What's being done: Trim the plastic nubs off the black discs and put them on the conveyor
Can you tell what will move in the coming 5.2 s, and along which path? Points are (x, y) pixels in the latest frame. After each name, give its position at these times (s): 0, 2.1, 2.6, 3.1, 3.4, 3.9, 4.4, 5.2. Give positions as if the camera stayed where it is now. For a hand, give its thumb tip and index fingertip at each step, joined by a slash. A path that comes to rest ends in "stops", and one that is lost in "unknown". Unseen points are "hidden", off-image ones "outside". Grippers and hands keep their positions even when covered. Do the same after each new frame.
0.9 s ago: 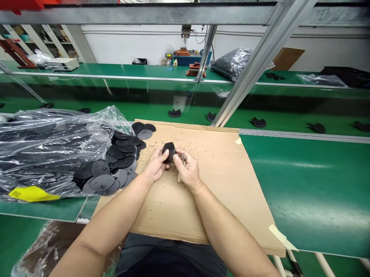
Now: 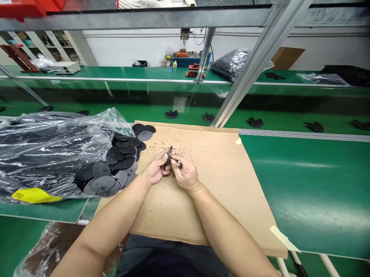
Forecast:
small cutting pliers: (179, 165) hidden hidden (179, 156) (175, 157) (174, 159) (175, 159) (180, 157)
black disc stack on a pin: (168, 157) hidden hidden (119, 114) stops
black disc stack on a pin: (172, 115) hidden hidden hidden (159, 150) (161, 151) (161, 151) (162, 145)

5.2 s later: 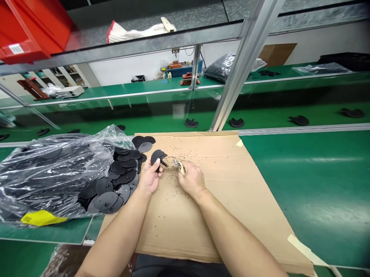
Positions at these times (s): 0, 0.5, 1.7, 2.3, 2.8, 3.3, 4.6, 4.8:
small cutting pliers: (180, 166) (174, 171) (170, 176) (182, 164) (148, 142) (170, 141) (188, 162) (187, 162)
black disc stack on a pin: (158, 158) (159, 163) (158, 171) (166, 162) (180, 170) (186, 162) (168, 163) (167, 163)
single black plastic disc: (145, 147) (145, 147) (145, 147) (145, 147) (146, 147) (166, 147) (175, 165) (174, 165)
left hand: (161, 160)/(156, 157) (158, 159)/(157, 157) (164, 161)/(163, 161) (159, 156)/(160, 158) (157, 162)/(158, 163) (160, 160)/(165, 156) (173, 165)/(169, 158) (172, 165)/(169, 159)
right hand: (182, 171)/(179, 169) (176, 175)/(173, 172) (177, 181)/(173, 179) (183, 169)/(179, 167) (149, 147)/(145, 143) (164, 146)/(165, 143) (177, 164)/(180, 162) (177, 164)/(179, 160)

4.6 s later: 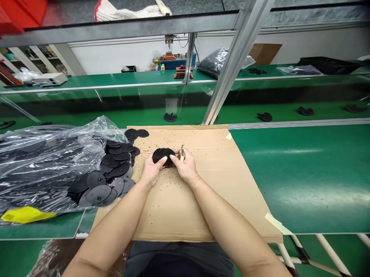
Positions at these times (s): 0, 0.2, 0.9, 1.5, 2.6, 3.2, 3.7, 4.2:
small cutting pliers: (182, 154) (181, 153) (179, 156) (175, 163) (186, 152) (187, 150) (179, 156) (170, 162)
black disc stack on a pin: (161, 156) (161, 156) (164, 157) (163, 159) (123, 118) stops
black disc stack on a pin: (170, 118) (170, 118) (170, 118) (170, 118) (170, 118) (159, 123) (151, 156) (151, 158)
left hand: (167, 157)/(163, 151) (166, 157)/(164, 151) (166, 158)/(165, 152) (162, 155)/(167, 154) (164, 115)/(154, 111) (163, 120)/(158, 117) (155, 154)/(151, 153) (154, 155)/(151, 157)
right hand: (171, 156)/(174, 154) (171, 155)/(173, 152) (168, 157)/(170, 158) (168, 162)/(164, 159) (180, 148)/(180, 147) (178, 148)/(184, 144) (174, 157)/(174, 150) (169, 164)/(167, 160)

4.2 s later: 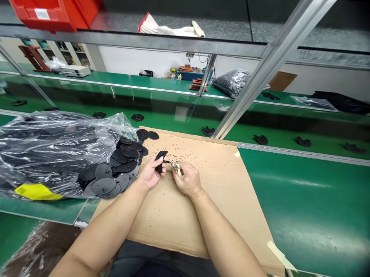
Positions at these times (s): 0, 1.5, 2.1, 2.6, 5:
small cutting pliers: (177, 168) (180, 167) (177, 169) (170, 174) (137, 155)
right hand: (176, 170)/(174, 165) (179, 171)/(176, 166) (177, 173)/(173, 167) (171, 178)/(167, 171) (135, 160)/(132, 156)

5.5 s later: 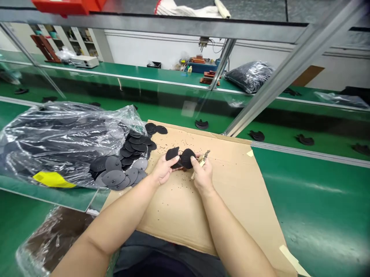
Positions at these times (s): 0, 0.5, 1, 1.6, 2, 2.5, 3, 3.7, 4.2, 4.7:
small cutting pliers: (203, 160) (196, 161) (194, 164) (194, 165) (191, 169) (203, 162) (194, 158) (199, 156) (202, 158) (194, 162)
black disc stack on a pin: (172, 155) (174, 159) (175, 161) (175, 158) (176, 160) (169, 153) (154, 107) (155, 114) stops
black disc stack on a pin: (201, 124) (201, 124) (201, 124) (201, 124) (201, 124) (201, 124) (201, 124) (202, 117) (185, 153) (175, 155)
single black plastic disc: (187, 158) (183, 160) (185, 163) (180, 159) (181, 160) (175, 153) hidden hidden hidden hidden
left hand: (180, 157)/(179, 153) (184, 161)/(184, 154) (184, 163)/(184, 158) (181, 157)/(178, 152) (179, 157)/(181, 154) (176, 150)/(172, 144) (165, 113)/(162, 104) (199, 120)/(197, 117) (184, 150)/(176, 147) (177, 152)/(175, 146)
right hand: (192, 157)/(193, 156) (187, 159)/(188, 159) (185, 162)/(187, 165) (184, 164)/(183, 159) (184, 166)/(182, 163) (196, 158)/(196, 156) (190, 157)/(190, 155) (195, 154)/(196, 152) (195, 156)/(198, 152) (188, 162)/(189, 155)

